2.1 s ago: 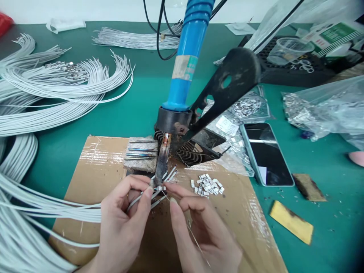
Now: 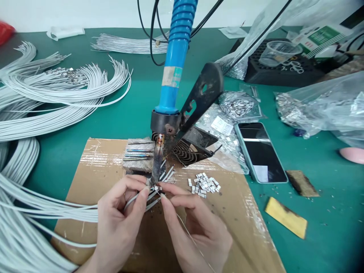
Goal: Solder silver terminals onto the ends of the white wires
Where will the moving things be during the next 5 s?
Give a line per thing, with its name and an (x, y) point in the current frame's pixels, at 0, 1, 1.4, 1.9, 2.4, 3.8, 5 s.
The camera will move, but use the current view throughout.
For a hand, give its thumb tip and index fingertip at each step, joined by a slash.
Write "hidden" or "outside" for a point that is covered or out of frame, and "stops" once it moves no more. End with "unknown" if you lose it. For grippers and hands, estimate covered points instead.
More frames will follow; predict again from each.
thin solder wire: (191, 236) (191, 235) (190, 235) (199, 242) (193, 257) outside (191, 235)
white wire: (133, 199) (133, 198) (133, 198) (131, 206) (147, 236) outside (143, 201)
small silver terminal: (156, 188) (156, 188) (156, 188) (153, 192) (158, 226) (158, 257) (154, 194)
left hand: (146, 187)/(150, 192) (148, 187)/(151, 195) (149, 187)/(151, 196) (146, 191)/(147, 200) (152, 230)/(148, 233) outside/(147, 267) (146, 193)/(144, 197)
right hand: (165, 198)/(164, 209) (164, 197)/(164, 207) (164, 197)/(164, 207) (178, 196)/(175, 203) (165, 212)/(164, 234) (153, 240)/(164, 265) (158, 190)/(155, 203)

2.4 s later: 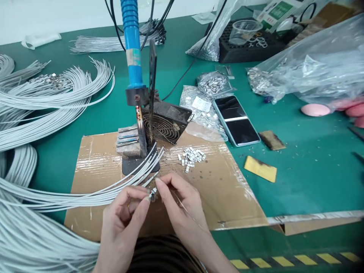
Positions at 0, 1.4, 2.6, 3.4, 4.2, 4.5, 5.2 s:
thin solder wire: (183, 206) (194, 221) (180, 193) (178, 178) stops
white wire: (146, 201) (153, 225) (139, 177) (138, 168) stops
small silver terminal: (154, 192) (155, 212) (148, 170) (148, 162) stops
left hand: (148, 196)/(146, 200) (156, 227)/(149, 224) (140, 170)/(140, 175) (141, 159)/(142, 166) (141, 159)/(142, 170) (141, 159)/(142, 171) (142, 158)/(143, 166)
right hand: (157, 180)/(159, 197) (148, 198)/(161, 217) (150, 165)/(150, 177) (150, 154)/(154, 172) stops

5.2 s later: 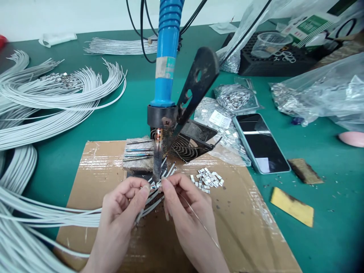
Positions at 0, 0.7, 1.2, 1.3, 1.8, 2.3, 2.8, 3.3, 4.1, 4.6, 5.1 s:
thin solder wire: (196, 216) (196, 217) (194, 223) (193, 222) (197, 216) (200, 217) (201, 220) (201, 222) (203, 226) stops
white wire: (147, 193) (146, 193) (148, 194) (147, 194) (155, 203) (160, 208) (159, 208) (158, 207) (157, 209) stops
small silver terminal: (158, 184) (157, 185) (158, 187) (158, 188) (160, 191) (160, 196) (161, 196) (160, 196) (160, 198) stops
left hand: (153, 182)/(152, 190) (152, 182)/(150, 195) (149, 184)/(150, 192) (149, 186)/(150, 193) (159, 196)/(154, 205) (169, 209)/(155, 211) (164, 207)/(153, 209) (163, 205)/(152, 208) (163, 208)/(150, 211) stops
right hand: (163, 177)/(166, 200) (163, 179)/(164, 199) (165, 183)/(162, 199) (165, 183)/(162, 198) (163, 180)/(164, 200) (159, 181)/(163, 199) (161, 183)/(164, 200) (161, 182)/(164, 200) (158, 186)/(166, 206) (159, 185)/(166, 206) (157, 186)/(170, 209)

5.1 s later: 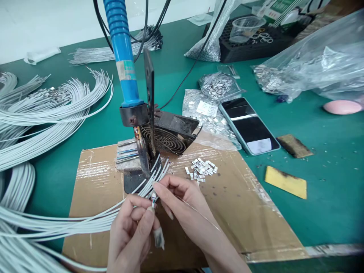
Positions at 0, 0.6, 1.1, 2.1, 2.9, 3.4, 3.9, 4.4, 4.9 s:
thin solder wire: (197, 212) (199, 213) (209, 218) hidden (205, 270) outside (212, 258) (205, 263) outside
white wire: (153, 207) (156, 209) (159, 219) (166, 262) outside outside (156, 269) (156, 268) (160, 264)
white wire: hidden hidden (154, 200) (157, 247) (143, 244) (146, 246) (145, 246) (149, 255) (153, 250)
small silver terminal: (154, 196) (154, 196) (162, 204) (181, 229) hidden hidden hidden hidden hidden
left hand: (155, 205)/(148, 208) (160, 209)/(149, 211) (162, 217)/(160, 223) (154, 255)/(159, 254) (147, 240)/(146, 253) (150, 244)/(152, 257) (146, 247)/(149, 260) (149, 253)/(153, 269) (150, 252)/(156, 261)
right hand: (148, 183)/(164, 203) (147, 182)/(163, 204) (165, 171)/(162, 184) (195, 185)/(197, 186) (148, 240)/(144, 244) (152, 237)/(147, 247) (162, 230)/(157, 227) (150, 252)/(155, 250) (154, 254)/(155, 250)

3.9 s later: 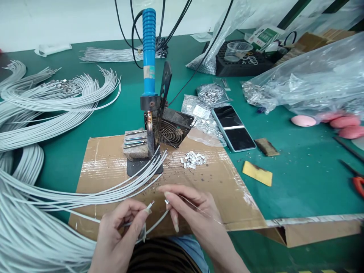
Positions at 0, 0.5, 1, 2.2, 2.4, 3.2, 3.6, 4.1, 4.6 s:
red-handled scissors: (358, 182) (358, 182) (358, 182) (332, 179) (254, 217) (171, 250) (173, 255) (241, 209) (289, 176)
thin solder wire: (198, 208) (193, 214) (202, 221) hidden hidden (211, 263) (211, 264) hidden hidden
white wire: (155, 224) (155, 224) (157, 223) (155, 224) (155, 223) (161, 216) (163, 215) (159, 221) (159, 220)
white wire: (147, 209) (151, 214) (153, 211) (139, 214) (139, 217) (145, 222) (148, 222) (147, 216) (148, 205)
left hand: (148, 208)/(149, 220) (150, 213)/(152, 226) (150, 215)/(154, 221) (142, 208)/(148, 216) (143, 211)/(149, 219) (147, 218)/(149, 222) (149, 220)/(152, 222) (150, 215)/(157, 216) (148, 202)/(147, 208)
right hand: (163, 192)/(158, 193) (152, 209)/(156, 209) (157, 206)/(155, 210) (310, 164)/(315, 183) (230, 197)/(242, 205) (175, 233)/(187, 241) (171, 233)/(190, 244) unknown

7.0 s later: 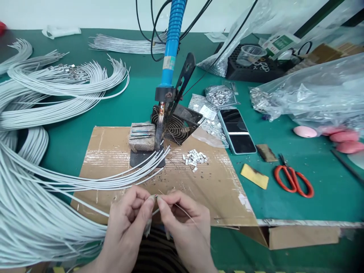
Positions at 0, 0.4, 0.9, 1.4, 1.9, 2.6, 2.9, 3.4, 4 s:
thin solder wire: (192, 220) (193, 213) (209, 208) (220, 204) (194, 209) (185, 213) (202, 203) (197, 206) (192, 203)
white wire: (155, 212) (156, 211) (162, 206) (159, 207) (152, 212) (152, 212) (158, 208) (158, 207) (158, 205)
white wire: (153, 198) (151, 204) (154, 206) (149, 192) (150, 192) (149, 192) (151, 192) (143, 200) (143, 197)
small silver terminal: hidden hidden hidden (189, 168) (158, 196) (153, 198) (166, 186) (158, 193) (158, 190)
left hand: (153, 196)/(150, 212) (153, 198)/(146, 208) (160, 204)/(149, 209) (157, 188)/(145, 196) (153, 189)/(145, 196) (158, 189)/(146, 197) (154, 189)/(146, 197) (157, 195)/(149, 196) (157, 193)/(149, 196)
right hand: (156, 199)/(153, 209) (161, 195)/(161, 211) (184, 183)/(187, 198) (191, 169)/(191, 170) (158, 190)/(153, 190) (153, 191)/(147, 197) (167, 180)/(166, 185) (159, 185)/(154, 183) (159, 185)/(155, 184)

